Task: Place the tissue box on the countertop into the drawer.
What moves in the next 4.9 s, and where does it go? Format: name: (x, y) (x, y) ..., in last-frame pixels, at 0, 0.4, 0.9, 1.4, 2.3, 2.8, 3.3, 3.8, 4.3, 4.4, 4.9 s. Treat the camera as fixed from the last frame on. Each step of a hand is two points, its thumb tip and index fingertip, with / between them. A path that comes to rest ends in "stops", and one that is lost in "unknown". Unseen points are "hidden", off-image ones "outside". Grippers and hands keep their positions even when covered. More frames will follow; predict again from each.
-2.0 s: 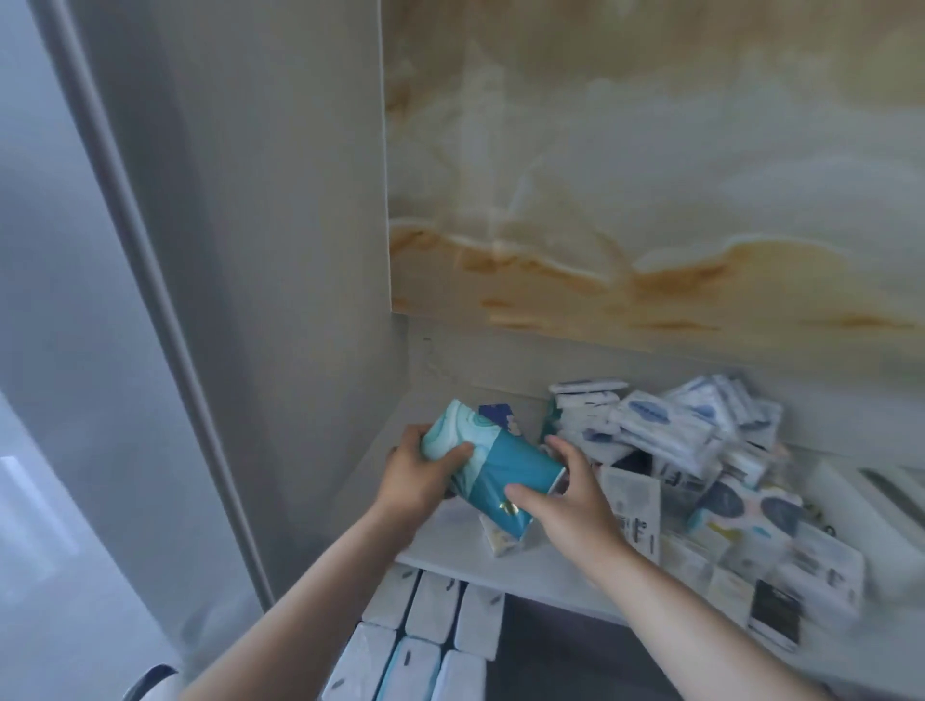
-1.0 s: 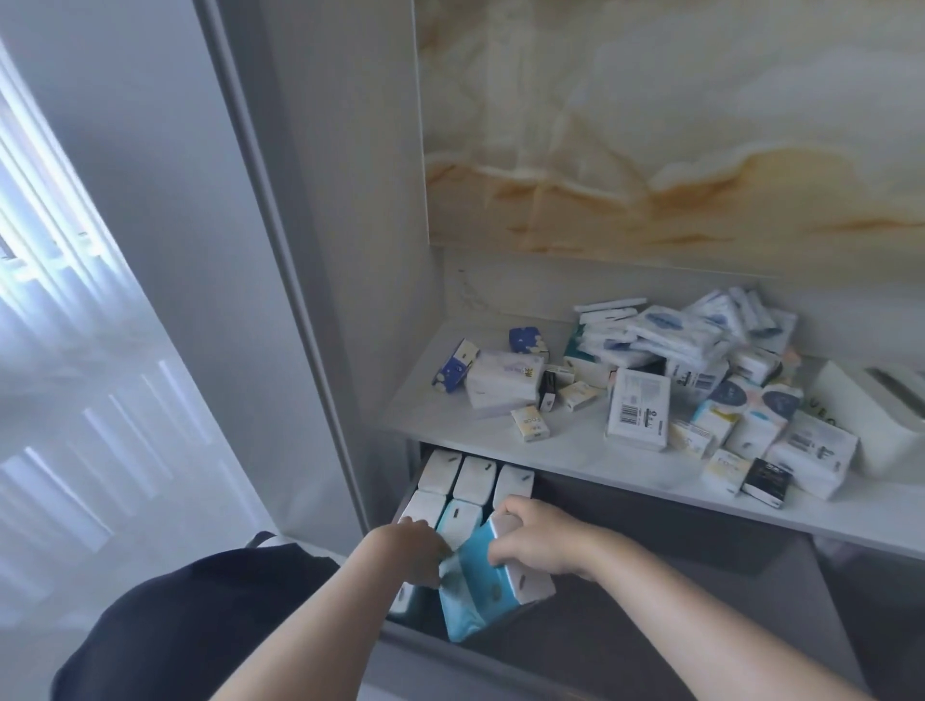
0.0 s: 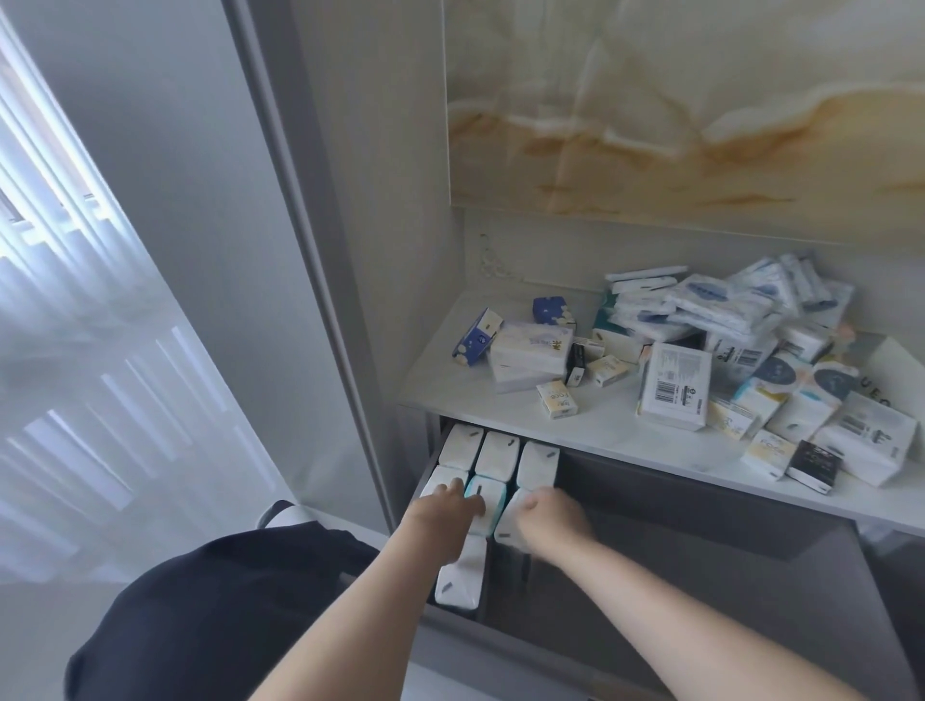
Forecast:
dark teal tissue pack: (611, 324) (611, 324) (611, 324) (610, 321) (580, 288) (557, 329) (577, 442) (589, 571) (548, 595) (504, 584) (509, 590)
left hand: (442, 544)/(477, 505) (455, 530)/(492, 500) (580, 361)/(584, 347) (633, 341)/(598, 317) (594, 292)/(570, 271) (563, 320)/(557, 317) (558, 417)/(539, 418) (507, 522)/(501, 531) (480, 571)/(502, 526) (482, 559)/(505, 524) (507, 588)/(533, 512)
right hand: (532, 519)/(520, 528) (548, 529)/(535, 498) (635, 347)/(623, 339) (631, 333)/(614, 301) (625, 330)/(616, 290) (579, 357)/(579, 309) (597, 484)/(599, 409) (624, 560)/(603, 523) (533, 575)/(563, 576) (522, 574)/(538, 578) (547, 583)/(546, 552)

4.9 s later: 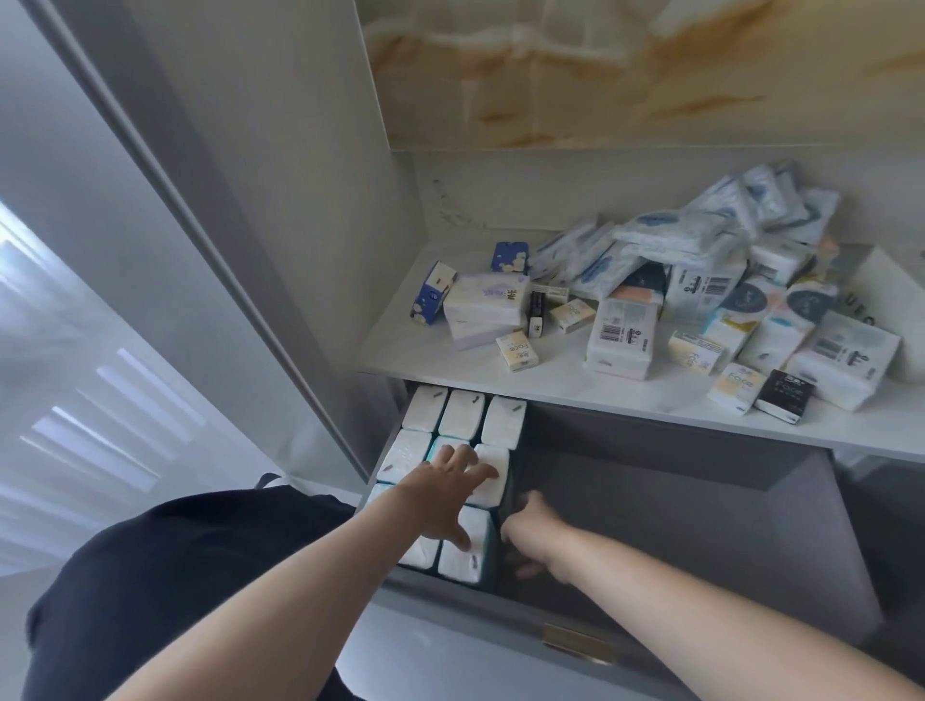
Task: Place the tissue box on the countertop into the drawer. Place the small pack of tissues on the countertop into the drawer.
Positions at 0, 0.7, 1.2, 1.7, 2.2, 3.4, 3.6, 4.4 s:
small patterned tissue pack with yellow accents: (737, 315) (737, 315) (751, 302) (746, 288) (700, 291) (548, 452) (549, 451) (551, 435)
small patterned tissue pack with blue accents: (788, 325) (788, 325) (794, 318) (798, 306) (804, 291) (620, 492) (605, 496) (553, 475)
left hand: (468, 543)/(494, 467) (659, 389)/(667, 379) (765, 331)/(743, 294) (757, 294)/(736, 258) (697, 268)/(679, 232) (519, 456)/(539, 429) (496, 464)/(518, 443) (535, 478)/(549, 440)
right hand: (508, 535)/(510, 505) (741, 376)/(714, 366) (806, 343)/(818, 269) (780, 328)/(782, 302) (808, 296)/(842, 256) (617, 494)/(620, 455) (610, 509)/(607, 465) (555, 472)/(565, 472)

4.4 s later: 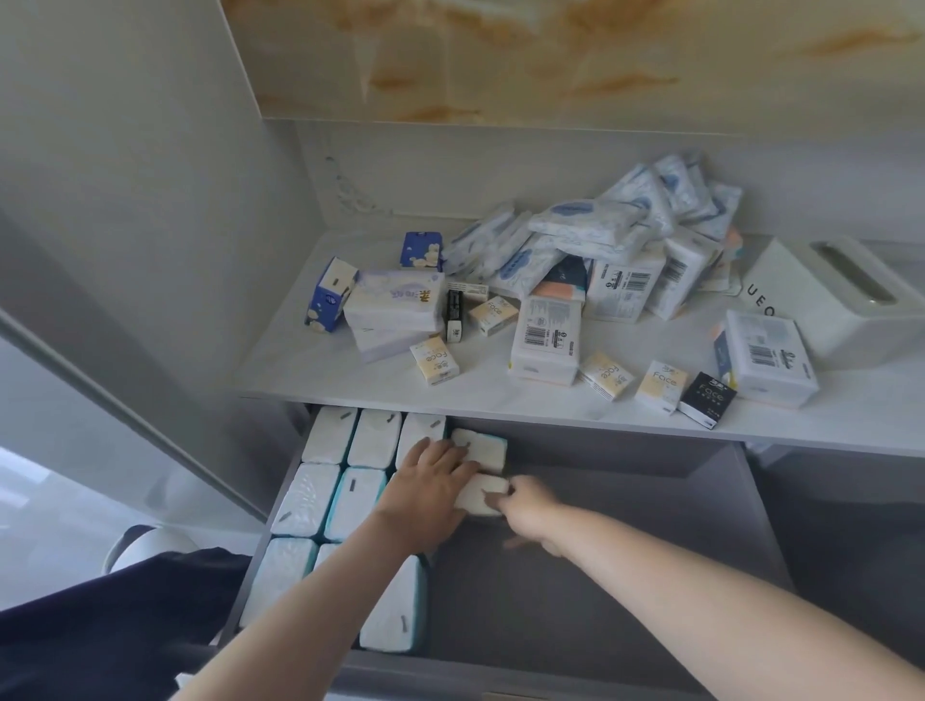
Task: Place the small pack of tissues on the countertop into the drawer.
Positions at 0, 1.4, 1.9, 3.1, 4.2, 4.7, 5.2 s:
small white and navy tissue pack: (546, 338) (546, 338) (512, 328) (556, 384) (430, 473) (459, 484) (490, 521)
small white and navy tissue pack: (767, 357) (767, 357) (767, 357) (637, 353) (465, 521) stops
left hand: (463, 504)/(476, 458) (552, 367)/(541, 314) (531, 349)/(503, 313) (558, 421)/(538, 358) (433, 458)/(409, 429) (462, 460)/(430, 440) (481, 540)/(475, 476)
right hand: (484, 493)/(495, 488) (584, 362)/(548, 331) (580, 328)/(560, 309) (658, 347)/(659, 333) (466, 542)/(493, 509) (512, 501)/(489, 468) (492, 557)/(483, 513)

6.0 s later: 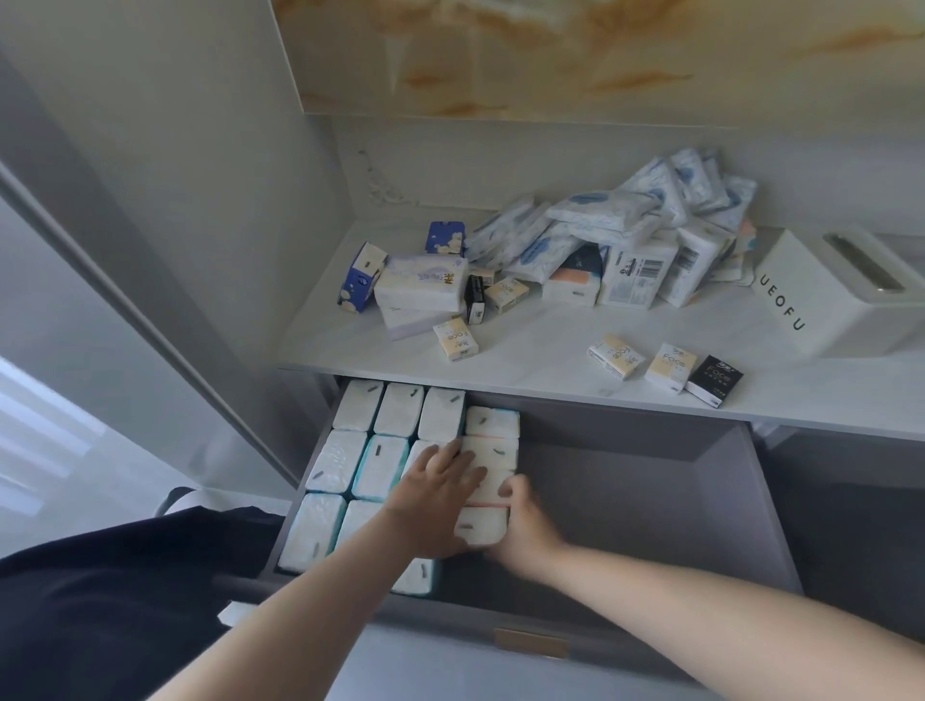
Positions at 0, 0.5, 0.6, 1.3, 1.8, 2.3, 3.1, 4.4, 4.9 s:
small white tissue pack with barcode: (636, 272) (636, 272) (636, 272) (626, 269) (637, 270) (644, 281) (574, 497) (470, 565) (457, 567)
small navy and peach tissue pack: (574, 276) (574, 276) (574, 276) (574, 276) (575, 282) (561, 301) (484, 458) (484, 447) (534, 463)
left hand: (479, 538)/(482, 459) (471, 530)/(481, 465) (477, 519)/(487, 459) (583, 302)/(592, 274) (593, 314)/(579, 280) (566, 298)/(550, 284) (496, 456)/(480, 405) (489, 468)/(482, 392) (508, 494)/(500, 441)
right hand: (476, 545)/(503, 495) (511, 511)/(506, 463) (522, 495)/(514, 460) (648, 268)/(645, 256) (650, 293)/(657, 246) (648, 302)/(658, 264) (577, 499)/(581, 445) (471, 562)/(488, 554) (554, 445)/(539, 461)

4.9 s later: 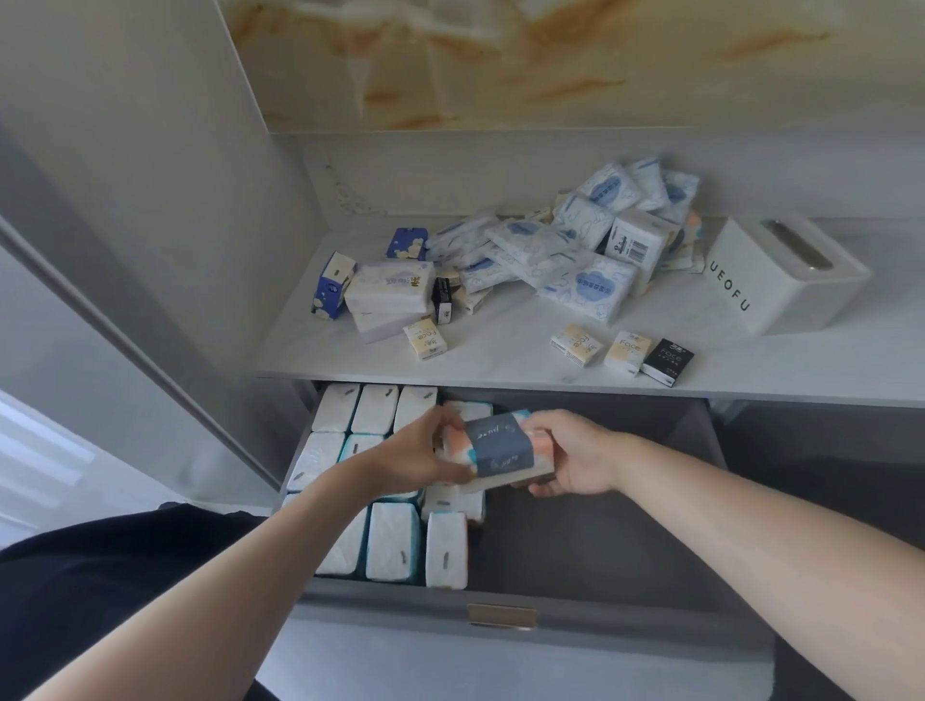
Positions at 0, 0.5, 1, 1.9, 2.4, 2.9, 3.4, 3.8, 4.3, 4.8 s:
small navy and peach tissue pack: (500, 448) (517, 545) (468, 554) stops
small white, navy and yellow tissue pack: (639, 243) (639, 243) (639, 243) (639, 243) (639, 243) (639, 243) (639, 243) (639, 243) (627, 270) (610, 273)
left hand: (474, 477)/(467, 429) (456, 559)/(471, 474) (439, 557)/(460, 458) (457, 553)/(470, 451) (437, 555)/(471, 451) (459, 490)/(459, 432) (501, 384)/(498, 364) (617, 270)/(617, 244) (615, 258)/(646, 210) (612, 256)/(625, 222)
right hand: (518, 430)/(506, 447) (508, 538)/(524, 526) (467, 556)/(477, 558) (466, 473)/(480, 423) (490, 536)/(463, 522) (481, 454)/(472, 412) (543, 353)/(525, 347) (659, 271)/(647, 248) (662, 238)/(652, 223) (679, 229)/(690, 215)

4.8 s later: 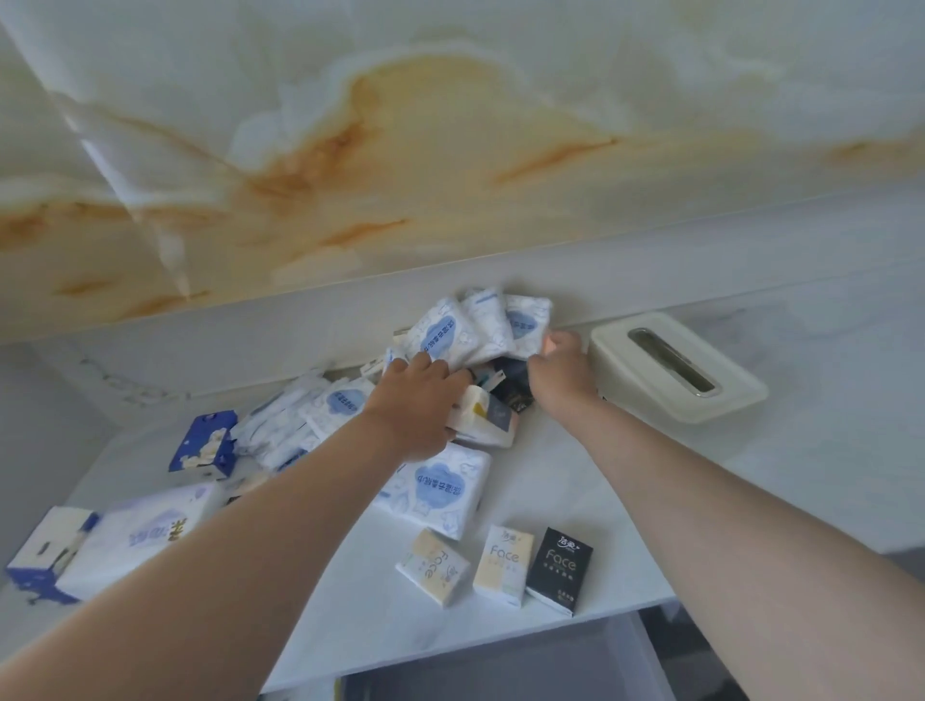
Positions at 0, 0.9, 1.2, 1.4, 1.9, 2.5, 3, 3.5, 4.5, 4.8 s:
small white, navy and yellow tissue pack: (481, 416) (412, 422) (280, 590) outside outside outside outside outside outside outside
small navy and peach tissue pack: (552, 347) (531, 383) (409, 500) (292, 668) outside outside outside stops
left hand: (460, 421)/(467, 372) (374, 464)/(364, 394) (232, 654)/(202, 549) outside/(140, 685) outside outside outside outside outside outside
right hand: (538, 361)/(549, 338) (537, 403)/(538, 391) (433, 515)/(459, 462) (320, 656)/(340, 563) outside outside outside outside outside outside

